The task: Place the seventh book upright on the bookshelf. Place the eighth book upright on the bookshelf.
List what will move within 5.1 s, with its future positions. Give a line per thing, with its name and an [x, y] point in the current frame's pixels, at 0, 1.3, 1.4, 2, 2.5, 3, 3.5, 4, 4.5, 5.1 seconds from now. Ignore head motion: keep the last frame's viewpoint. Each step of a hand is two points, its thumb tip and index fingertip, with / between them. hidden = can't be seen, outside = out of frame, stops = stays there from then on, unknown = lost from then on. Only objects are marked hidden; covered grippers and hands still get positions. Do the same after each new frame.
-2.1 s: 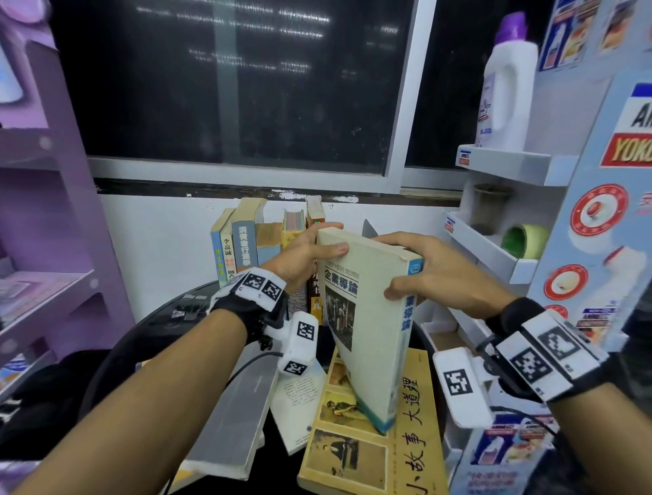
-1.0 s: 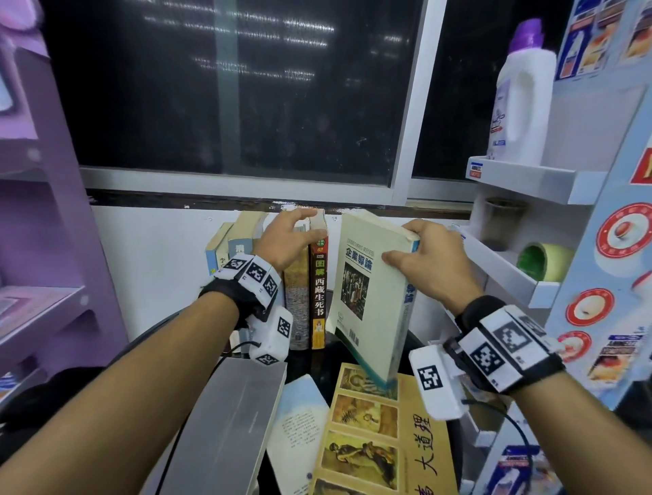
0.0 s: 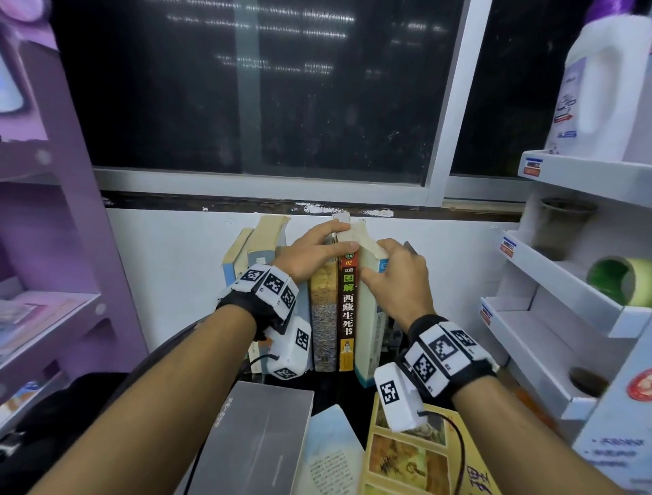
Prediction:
cream book with blue and white spine: [370, 311] [359, 306] [358, 304] [361, 310] [364, 340] [358, 295] stops
gray paperback book: [255, 441] [255, 441] [255, 441] [255, 441] [255, 441] [255, 441] [259, 452] [260, 452] [272, 413] [327, 357]
left hand: [366, 241]/[358, 226] [357, 242]/[354, 227] [357, 242]/[354, 228] [357, 242]/[351, 230] [331, 272]/[332, 248] [264, 361]/[257, 349] [242, 409]/[235, 396] [234, 425]/[224, 371] [242, 361]/[251, 344] [290, 336]/[304, 303]
right hand: [361, 263]/[370, 249] [346, 311]/[356, 264] [346, 312]/[355, 264] [353, 313]/[357, 268] [358, 321]/[366, 283] [289, 380]/[315, 370] [263, 420]/[298, 404] [265, 447]/[291, 412] [282, 393]/[298, 364] [329, 331]/[348, 294]

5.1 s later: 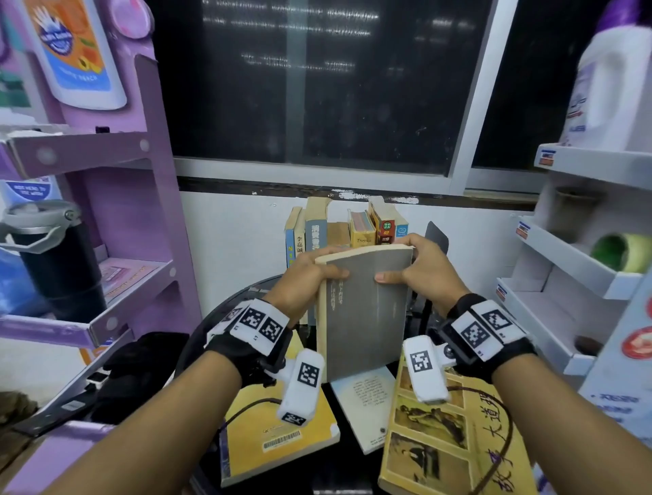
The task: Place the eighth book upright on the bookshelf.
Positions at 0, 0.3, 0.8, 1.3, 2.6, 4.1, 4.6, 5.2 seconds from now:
gray paperback book: [363, 311] [364, 313] [359, 317] [373, 322] [400, 305] [420, 261] stops
left hand: [345, 278]/[354, 256] [355, 272]/[361, 254] [337, 249]/[354, 254] [360, 261]/[363, 248] [379, 232]/[376, 215] [397, 228]/[391, 205] stops
right hand: [372, 277]/[387, 251] [373, 275]/[404, 242] [354, 288]/[370, 252] [353, 295]/[365, 249] [415, 256]/[407, 246] [408, 235]/[407, 227] [406, 286]/[404, 245] [401, 288]/[397, 250]

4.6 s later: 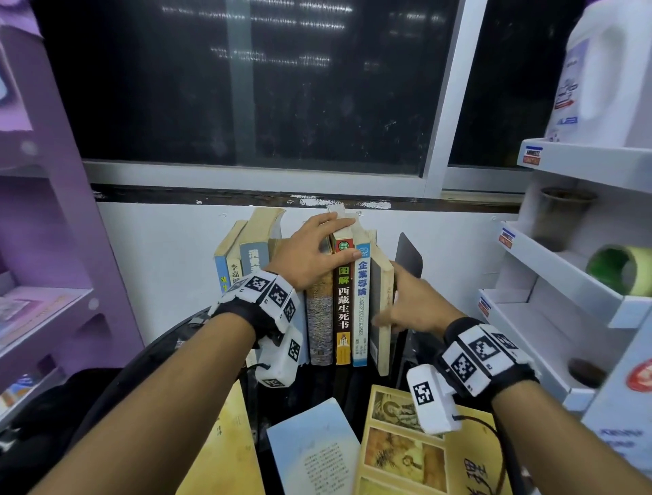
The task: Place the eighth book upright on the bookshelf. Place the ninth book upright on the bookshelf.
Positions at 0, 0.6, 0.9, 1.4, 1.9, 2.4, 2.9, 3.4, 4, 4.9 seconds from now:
gray paperback book: [381, 306] [376, 305] [372, 305] [371, 307] [395, 334] stops
yellow book with four cover pictures: [426, 457] [426, 457] [426, 457] [426, 457] [426, 457] [426, 457] [413, 462] [410, 463] [413, 397] [400, 341]
left hand: [357, 250]/[351, 217] [356, 249]/[352, 217] [356, 249]/[351, 217] [357, 249]/[350, 217] [353, 260]/[345, 226] [359, 320]/[359, 293] [406, 417]/[377, 394] [416, 460]/[390, 434] [404, 383]/[392, 330] [400, 326]/[385, 285]
right hand: [372, 320]/[370, 267] [367, 321]/[362, 271] [365, 318]/[361, 269] [363, 317]/[364, 267] [374, 331]/[377, 289] [414, 374]/[419, 344] [448, 434]/[466, 398] [465, 462]/[472, 436] [468, 383]/[492, 341] [451, 324]/[466, 290]

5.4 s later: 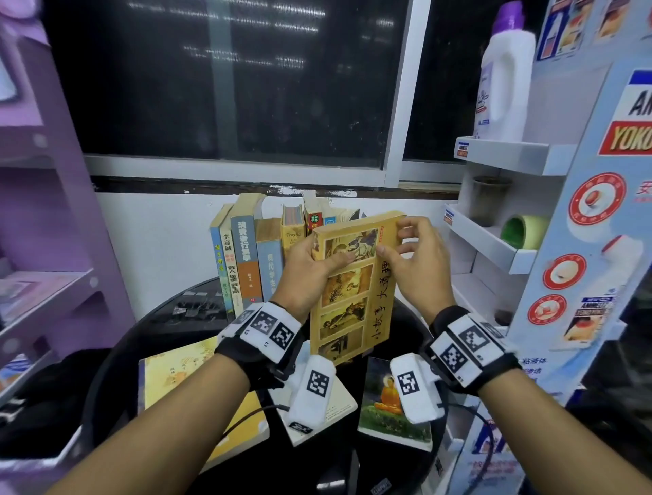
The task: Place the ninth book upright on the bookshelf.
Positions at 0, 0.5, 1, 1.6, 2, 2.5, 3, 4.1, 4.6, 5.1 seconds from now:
yellow book with four cover pictures: [354, 289] [350, 308] [353, 307] [352, 304] [354, 289] [388, 284] [372, 262] [351, 252] stops
left hand: [352, 256]/[346, 239] [361, 259]/[367, 232] [358, 242]/[364, 226] [352, 241]/[349, 226] [350, 230]/[342, 214] [350, 205]/[344, 182] [341, 232]/[328, 198] [338, 232]/[330, 203] stops
right hand: [377, 243]/[397, 222] [358, 285]/[368, 226] [343, 285]/[363, 224] [364, 285]/[356, 236] [359, 245]/[358, 222] [393, 235]/[391, 218] [376, 223]/[377, 209] [345, 225]/[349, 208] [342, 300]/[346, 249] [345, 292]/[344, 252]

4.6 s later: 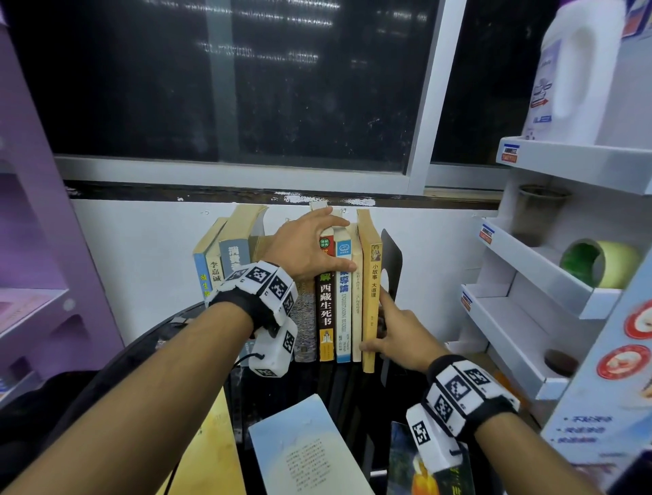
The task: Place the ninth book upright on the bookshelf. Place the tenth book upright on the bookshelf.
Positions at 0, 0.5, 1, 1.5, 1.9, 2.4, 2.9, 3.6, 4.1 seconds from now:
thin pale blue and white book: [306, 457] [306, 457] [306, 457] [306, 457] [306, 457] [306, 457] [317, 456] [312, 440] [313, 400]
left hand: [355, 264]/[346, 221] [355, 263]/[345, 220] [354, 264]/[345, 221] [351, 265]/[336, 219] [331, 283]/[331, 242] [298, 409]/[293, 370] [281, 467]/[285, 405] [275, 443]/[289, 385] [301, 353]/[306, 347]
right hand: [359, 344]/[364, 278] [363, 331]/[362, 280] [358, 331]/[362, 278] [357, 331]/[360, 280] [363, 341]/[363, 302] [317, 428]/[335, 380] [313, 470]/[327, 422] [314, 446]/[323, 402] [317, 383]/[327, 347]

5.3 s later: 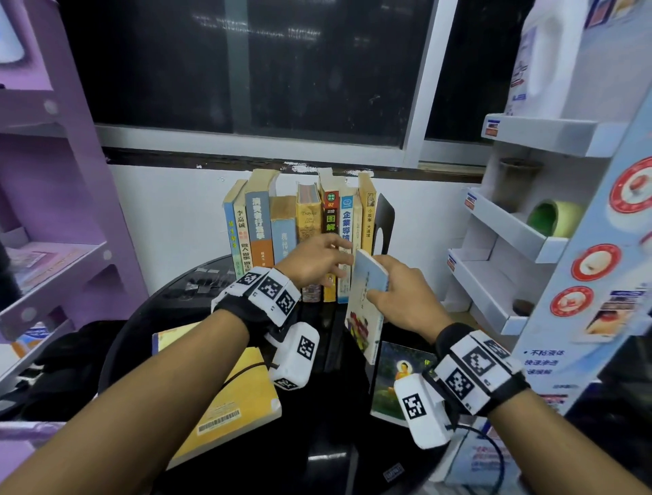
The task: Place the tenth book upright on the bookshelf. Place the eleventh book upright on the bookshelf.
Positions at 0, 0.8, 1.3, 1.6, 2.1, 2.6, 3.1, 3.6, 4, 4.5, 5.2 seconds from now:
thin pale blue and white book: [365, 304] [387, 270] [379, 260] [373, 256] [372, 256] [371, 255] [371, 255] [380, 261] stops
small green book with Buddha cover: [397, 385] [397, 385] [397, 385] [397, 385] [397, 385] [397, 385] [397, 385] [397, 385] [397, 385] [405, 387] [395, 338]
left hand: [353, 256]/[355, 247] [369, 201]/[365, 169] [367, 211]/[365, 185] [365, 211]/[365, 182] [364, 212]/[364, 181] [365, 211]/[365, 182] [365, 211]/[365, 181] [367, 225]/[372, 210] [391, 317]/[389, 300] [395, 376]/[391, 336] [382, 334]/[387, 299]
right hand: [368, 287]/[366, 257] [386, 258]/[386, 242] [372, 255]/[368, 230] [365, 261]/[363, 231] [367, 270]/[367, 228] [366, 269]/[366, 227] [367, 269]/[366, 235] [390, 289]/[391, 274] [412, 351]/[413, 331] [422, 389]/[417, 353] [408, 328]/[408, 303]

